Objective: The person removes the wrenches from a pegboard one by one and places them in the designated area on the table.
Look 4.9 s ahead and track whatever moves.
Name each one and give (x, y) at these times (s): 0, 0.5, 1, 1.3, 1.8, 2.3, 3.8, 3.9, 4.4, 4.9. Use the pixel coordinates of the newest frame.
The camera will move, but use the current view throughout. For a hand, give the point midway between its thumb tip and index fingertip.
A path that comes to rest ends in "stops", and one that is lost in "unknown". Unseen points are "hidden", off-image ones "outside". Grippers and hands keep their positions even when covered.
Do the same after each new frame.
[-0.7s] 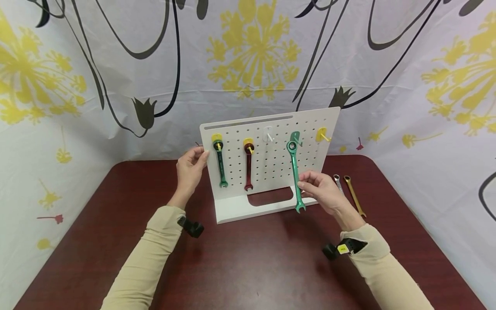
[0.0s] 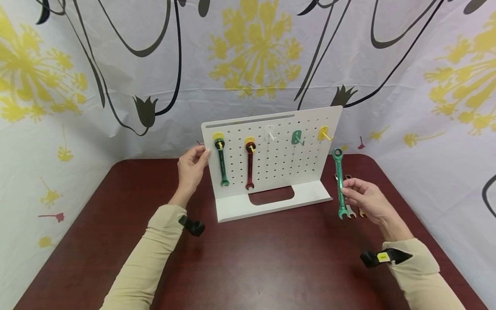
green combination wrench: (340, 183) (366, 188) (371, 194) stops
right hand: (347, 189) (373, 194) (376, 197) (374, 197) (374, 200) (374, 202) (377, 202) (377, 202) (376, 202) (376, 197)

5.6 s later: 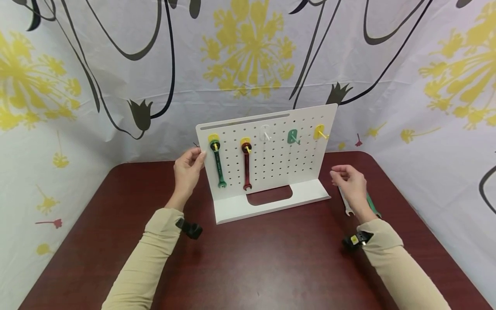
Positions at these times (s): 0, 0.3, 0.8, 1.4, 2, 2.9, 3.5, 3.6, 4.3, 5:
red combination wrench: (247, 167) (247, 167) (247, 167) (247, 167) (246, 167) (247, 169) (250, 172) (251, 172) (253, 177) (256, 180)
right hand: (336, 170) (312, 170) (276, 171) (257, 173) (252, 174) (252, 175) (256, 178) (257, 179) (260, 183) (263, 187)

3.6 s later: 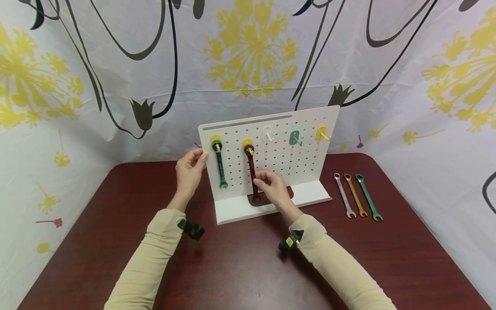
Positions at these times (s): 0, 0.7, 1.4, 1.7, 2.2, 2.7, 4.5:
red combination wrench: (253, 173) (255, 178) (258, 181) (260, 183) (261, 185) (265, 184) (371, 190)
right hand: (259, 180) (261, 183) (265, 188) (267, 189) (267, 190) (272, 190) (377, 192)

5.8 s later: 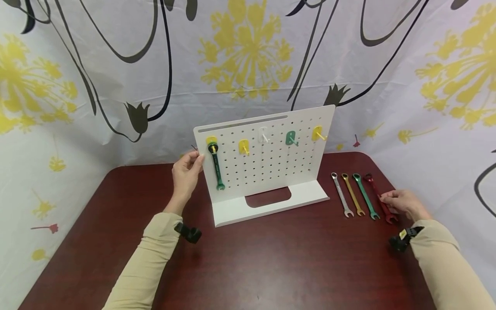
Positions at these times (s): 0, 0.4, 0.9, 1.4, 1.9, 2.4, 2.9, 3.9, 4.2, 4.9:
right hand: (385, 201) (385, 199) (385, 199) (386, 200) (386, 199) (373, 180) (321, 169) (258, 176) (246, 177) (228, 175)

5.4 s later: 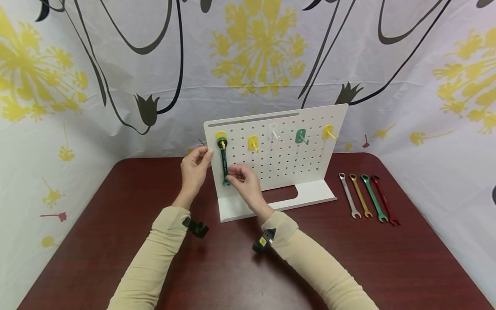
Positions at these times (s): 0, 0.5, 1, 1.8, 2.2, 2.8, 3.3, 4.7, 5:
green combination wrench: (225, 162) (223, 164) (224, 165) (228, 168) (230, 169) (232, 175) (234, 179) (240, 178) (250, 180)
right hand: (231, 173) (229, 174) (230, 173) (235, 177) (237, 178) (239, 185) (241, 189) (247, 189) (256, 191)

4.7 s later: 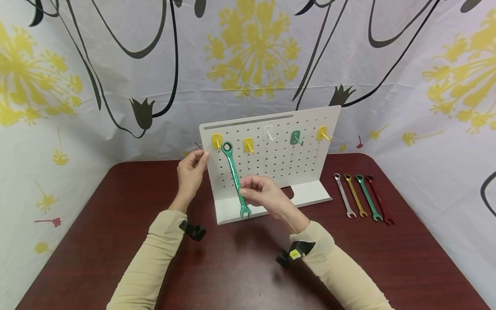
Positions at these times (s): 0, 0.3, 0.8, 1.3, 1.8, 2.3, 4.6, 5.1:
green combination wrench: (236, 179) (246, 181) (262, 183) (278, 185) (296, 186) (315, 186) hidden hidden
right hand: (243, 191) (252, 192) (268, 194) (284, 195) (302, 195) (321, 195) unknown

